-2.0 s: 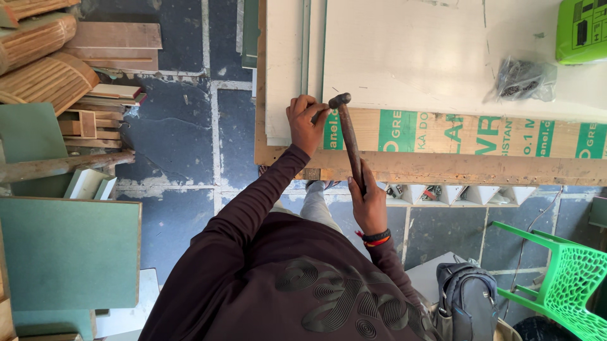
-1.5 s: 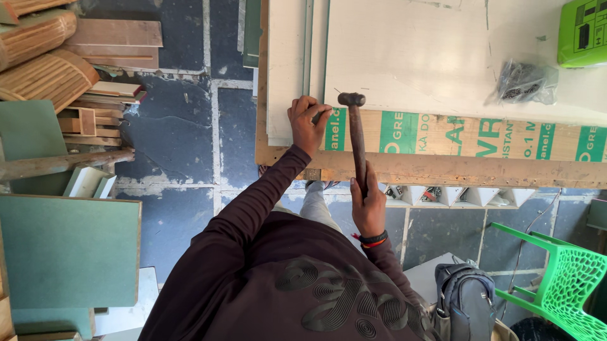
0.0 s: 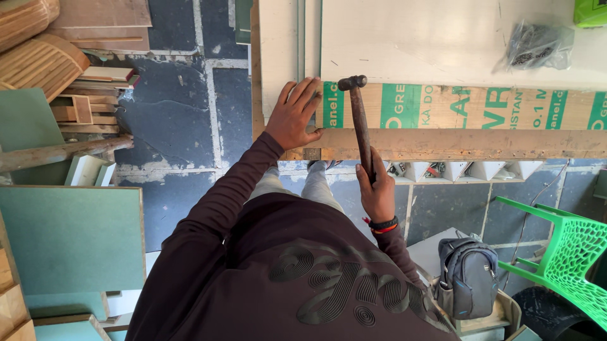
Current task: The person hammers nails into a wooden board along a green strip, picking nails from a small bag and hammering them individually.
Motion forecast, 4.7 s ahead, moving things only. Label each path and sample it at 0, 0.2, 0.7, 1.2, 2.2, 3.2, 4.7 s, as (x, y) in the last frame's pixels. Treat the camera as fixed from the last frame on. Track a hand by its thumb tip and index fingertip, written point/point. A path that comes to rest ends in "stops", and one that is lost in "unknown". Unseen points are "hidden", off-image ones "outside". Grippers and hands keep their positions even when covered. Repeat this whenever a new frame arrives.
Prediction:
ball-peen hammer with wooden handle: (360, 125) (356, 124) (365, 113) (346, 124) (357, 131) (380, 101) (365, 115)
left hand: (322, 131)/(318, 96) (322, 131)/(317, 97) (323, 132)/(314, 78) stops
right hand: (359, 165)/(371, 146) (356, 165)/(367, 146) (356, 159)/(370, 139) (350, 161)/(365, 140) (377, 159)/(385, 141) (388, 139)/(389, 124) (370, 151)/(378, 136)

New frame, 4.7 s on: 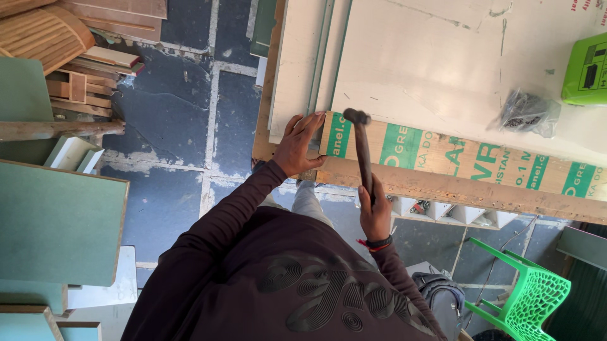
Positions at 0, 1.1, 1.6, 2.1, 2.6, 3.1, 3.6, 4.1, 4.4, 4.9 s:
ball-peen hammer with wooden handle: (363, 153) (361, 151) (361, 141) (409, 155) (420, 177) (433, 177) (441, 158) (415, 164) (412, 166) (397, 165)
small metal nail: (347, 96) (347, 96) (347, 96) (347, 96) (347, 111) (347, 127) (347, 143) (351, 140) stops
left hand: (325, 157)/(318, 113) (323, 155)/(317, 110) (324, 154)/(317, 110) (329, 142)/(324, 104) (342, 74)/(338, 77) (333, 103)/(337, 99) (343, 144)/(347, 139) (347, 140)/(349, 137) (347, 137)/(348, 132) (348, 135)/(347, 127)
right hand: (364, 188)/(373, 174) (361, 182)/(367, 171) (357, 182)/(363, 180) (381, 195)/(378, 198) (403, 209)/(397, 213) (413, 210)/(406, 216) (435, 196)/(429, 195) (418, 201)/(411, 193) (416, 203)/(410, 194) (405, 202)/(400, 195)

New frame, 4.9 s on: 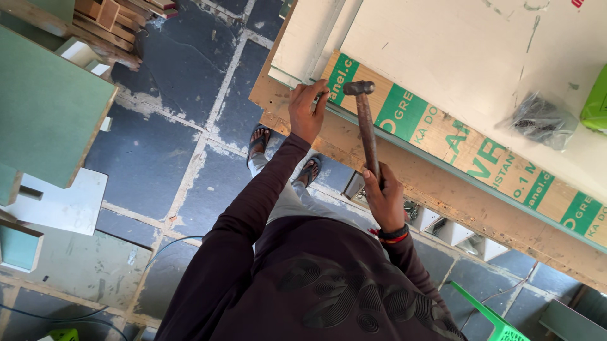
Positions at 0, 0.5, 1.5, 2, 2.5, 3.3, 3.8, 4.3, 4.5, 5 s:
ball-peen hammer with wooden handle: (367, 132) (353, 128) (357, 130) (364, 127) (359, 127) (364, 126) (369, 120) (384, 119) (357, 125) (390, 114)
left hand: (327, 93)/(326, 80) (329, 93)/(322, 77) (327, 101)/(319, 82) (332, 101)/(322, 82) (332, 100)/(320, 79) (330, 103)/(332, 90) (329, 99)/(331, 82) (291, 130)/(281, 110) (273, 153)/(264, 139) (243, 188)/(235, 184)
right hand: (367, 171)/(365, 167) (357, 162)/(363, 159) (366, 168)/(372, 160) (366, 167)/(371, 164) (367, 165)/(372, 164) (370, 163)/(375, 163) (373, 162)/(377, 160) (371, 163)/(376, 163) (365, 161)/(370, 162) (377, 162)/(382, 162)

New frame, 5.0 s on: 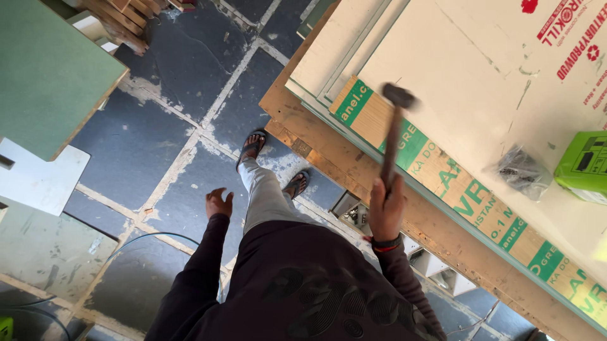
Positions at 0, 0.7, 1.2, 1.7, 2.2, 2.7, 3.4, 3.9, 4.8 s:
ball-peen hammer with wooden handle: (393, 140) (381, 131) (392, 139) (430, 162) (424, 176) (418, 160) (418, 100) stops
left hand: (234, 188)/(226, 183) (230, 181)/(223, 178) (228, 179)/(221, 178) (304, 130)/(301, 117) (367, 126)/(332, 101) (364, 139)/(352, 109) (357, 150)/(339, 118) (362, 152)/(345, 121) (340, 152)/(332, 122)
right hand: (374, 182)/(378, 183) (374, 172)/(381, 175) (370, 169)/(377, 172) (406, 194)/(400, 203) (406, 206)/(401, 214) (405, 197)/(404, 204) (423, 132)/(426, 125) (429, 126)/(430, 99) (416, 138)/(427, 123)

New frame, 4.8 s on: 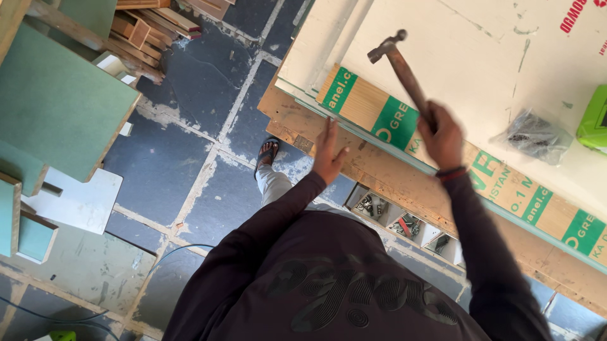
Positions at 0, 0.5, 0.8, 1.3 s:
ball-peen hammer with wooden handle: (408, 80) (326, 125) (316, 122) (374, 180)
left hand: (345, 148)/(332, 120) (255, 141)/(254, 134) (247, 101)/(248, 98) (335, 79)/(333, 79)
right hand: (416, 121)/(424, 104) (342, 161)/(342, 129) (326, 162)/(334, 130) (341, 201)/(373, 193)

